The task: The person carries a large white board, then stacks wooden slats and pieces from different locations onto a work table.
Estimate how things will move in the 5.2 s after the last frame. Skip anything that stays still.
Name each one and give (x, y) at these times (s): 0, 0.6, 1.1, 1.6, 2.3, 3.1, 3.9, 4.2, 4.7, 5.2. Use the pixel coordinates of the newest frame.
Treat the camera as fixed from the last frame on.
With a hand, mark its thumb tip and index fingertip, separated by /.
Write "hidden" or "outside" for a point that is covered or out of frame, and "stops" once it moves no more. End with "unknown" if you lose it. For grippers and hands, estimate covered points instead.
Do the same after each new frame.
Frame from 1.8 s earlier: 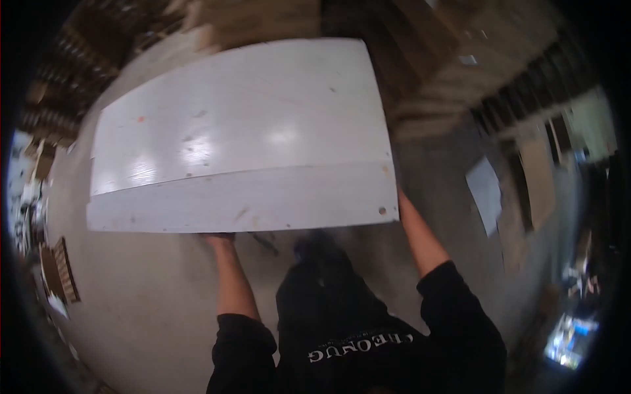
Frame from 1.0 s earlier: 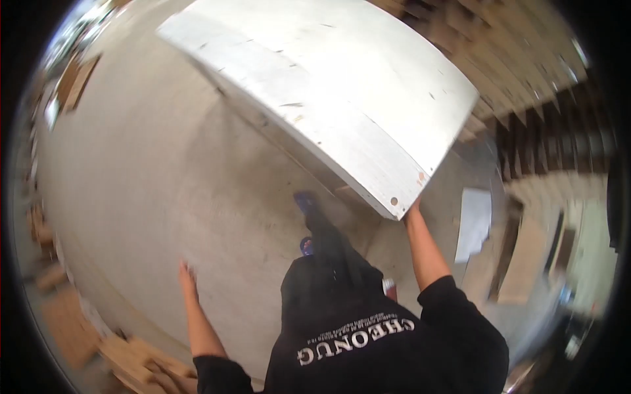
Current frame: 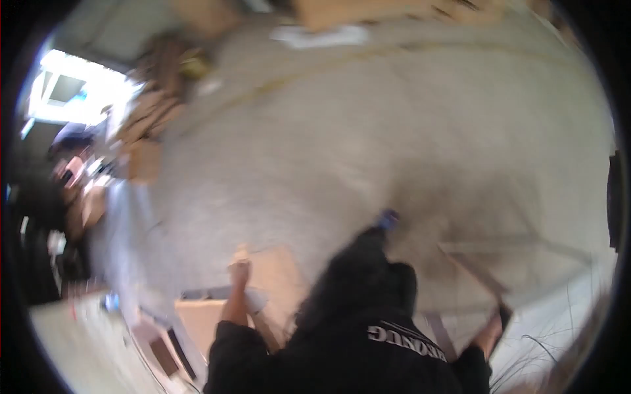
white wooden table: (547, 330) (518, 322) (474, 339) (456, 346) (333, 351) (203, 268) (155, 259) (146, 242) (136, 245) (120, 246)
left hand: (247, 261)/(247, 267) (294, 254)/(297, 253) (415, 288)/(415, 295) (415, 278)/(432, 281) (271, 223)/(295, 240) (195, 152)/(207, 159) (142, 186)/(152, 196) (135, 195)/(144, 204) (123, 210)/(131, 218) (116, 217)/(120, 223)
right hand: (493, 297)/(494, 285) (443, 321)/(449, 306) (386, 388)/(394, 370) outside/(422, 386) (280, 389)/(300, 380) (172, 301)/(186, 297) (147, 291)/(155, 288) (150, 288)/(158, 283) (150, 294)/(154, 289) (135, 285)/(140, 282)

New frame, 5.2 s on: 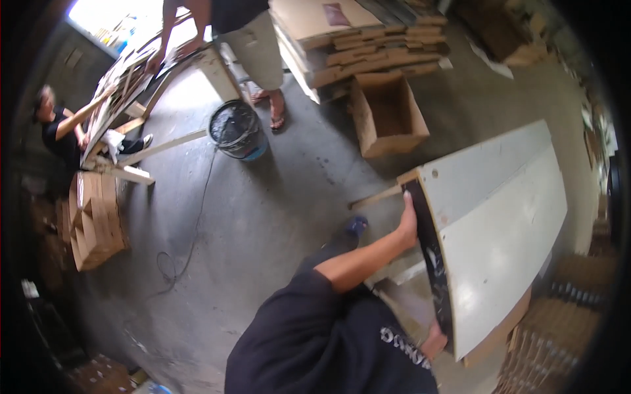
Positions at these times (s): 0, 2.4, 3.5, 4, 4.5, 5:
white wooden table: (498, 227) (181, 312) (143, 290) (125, 278) (119, 252) (119, 252)
left hand: (402, 190)/(428, 198) (96, 208)/(97, 204) (129, 245)/(137, 250) (114, 252)/(119, 254) (153, 221)/(156, 217) (187, 220)/(190, 213)
right hand: (453, 326)/(451, 314) (183, 357)/(189, 347) (179, 349)/(185, 343) (163, 343)/(166, 336) (119, 348)/(128, 344) (114, 298)/(121, 308)

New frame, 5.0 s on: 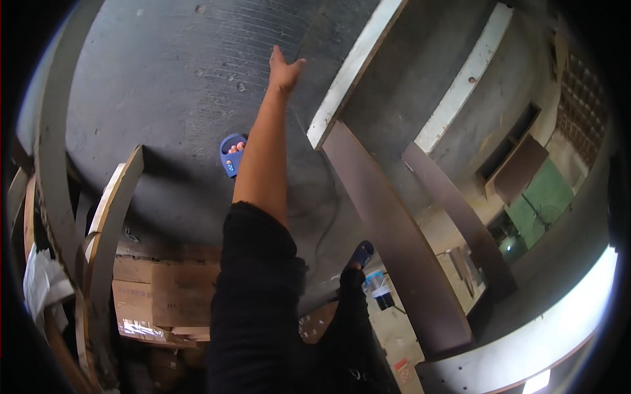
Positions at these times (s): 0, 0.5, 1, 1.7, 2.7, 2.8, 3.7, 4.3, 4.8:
white wooden table: (552, 325) (552, 325) (552, 325) (552, 325) (575, 217) (556, 243) (460, 339) (380, 369) (402, 330)
thin dark cable: (301, 128) (315, 190) outside (490, 376) (517, 274) hidden hidden hidden hidden
left hand: (306, 62)/(283, 51) (332, 205)/(324, 210) outside/(483, 383) unknown
right hand: (481, 334)/(469, 322) (476, 337)/(469, 329) outside/(395, 381) (454, 377)/(457, 372) (500, 283)/(493, 267) (487, 297)/(482, 280) (409, 331)/(414, 319) (369, 346)/(377, 330) (454, 321)/(447, 307)

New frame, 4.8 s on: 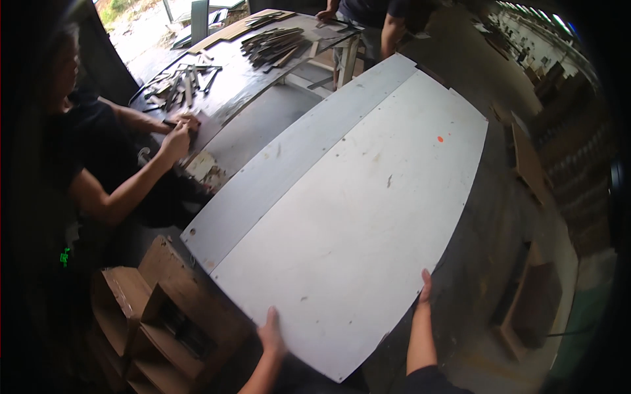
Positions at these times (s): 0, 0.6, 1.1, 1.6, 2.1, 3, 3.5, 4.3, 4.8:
white wooden table: (355, 197) (356, 183) (362, 180) (382, 158) (382, 158) (398, 152) (417, 133) (406, 136) (408, 64)
left hand: (272, 310)/(272, 307) (247, 311)/(256, 302) (249, 297)/(257, 285) (315, 302)/(285, 304) (397, 257)/(382, 261) (426, 245)/(409, 243) (438, 261)/(416, 259) (413, 275)/(392, 274) (423, 197)/(409, 209)
right hand: (424, 272)/(412, 265) (395, 285)/(388, 282) (392, 257)/(378, 253) (416, 276)/(403, 266) (481, 167)/(472, 170) (468, 131)/(456, 136) (470, 137)/(460, 140) (457, 135)/(444, 139) (460, 139)/(454, 146)

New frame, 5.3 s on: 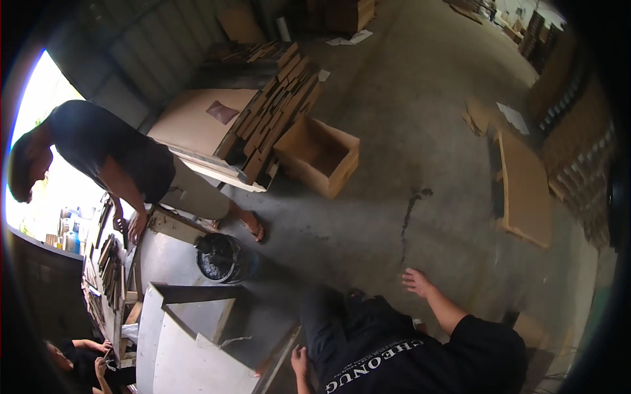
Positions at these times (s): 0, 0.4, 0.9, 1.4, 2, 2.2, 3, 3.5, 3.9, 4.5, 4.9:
left hand: (304, 348)/(301, 345) (323, 308)/(317, 313) (313, 169)/(309, 175) (360, 118)/(356, 122) (304, 66)/(304, 70) (294, 60)/(296, 63) (291, 52)/(295, 61) (292, 52)/(298, 61) (297, 46)/(300, 54) (299, 51)/(299, 59) (301, 50)/(302, 60)
right hand: (407, 269)/(404, 271) (427, 192)/(421, 196) (454, 170)/(452, 173) (436, 93)/(436, 98) (318, 42)/(318, 45) (298, 42)/(298, 45) (278, 50)/(278, 54) (280, 50)/(280, 55) (281, 45)/(282, 51) (280, 49)/(282, 56) (283, 45)/(286, 54)

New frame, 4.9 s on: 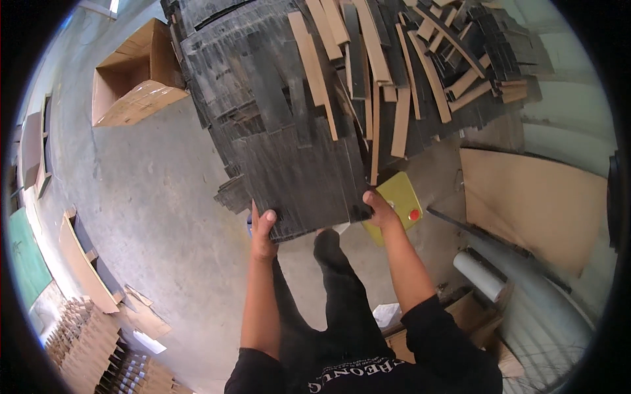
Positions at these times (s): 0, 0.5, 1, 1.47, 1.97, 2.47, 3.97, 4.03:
stack of black wooden panels: (301, 182) (278, 259) (44, 241) hidden hidden hidden hidden hidden
left hand: (268, 215)/(267, 191) (257, 297)/(252, 256) (50, 281)/(59, 245) unknown
right hand: (366, 197)/(342, 183) (348, 281)/(337, 249) (101, 242)/(118, 235) unknown

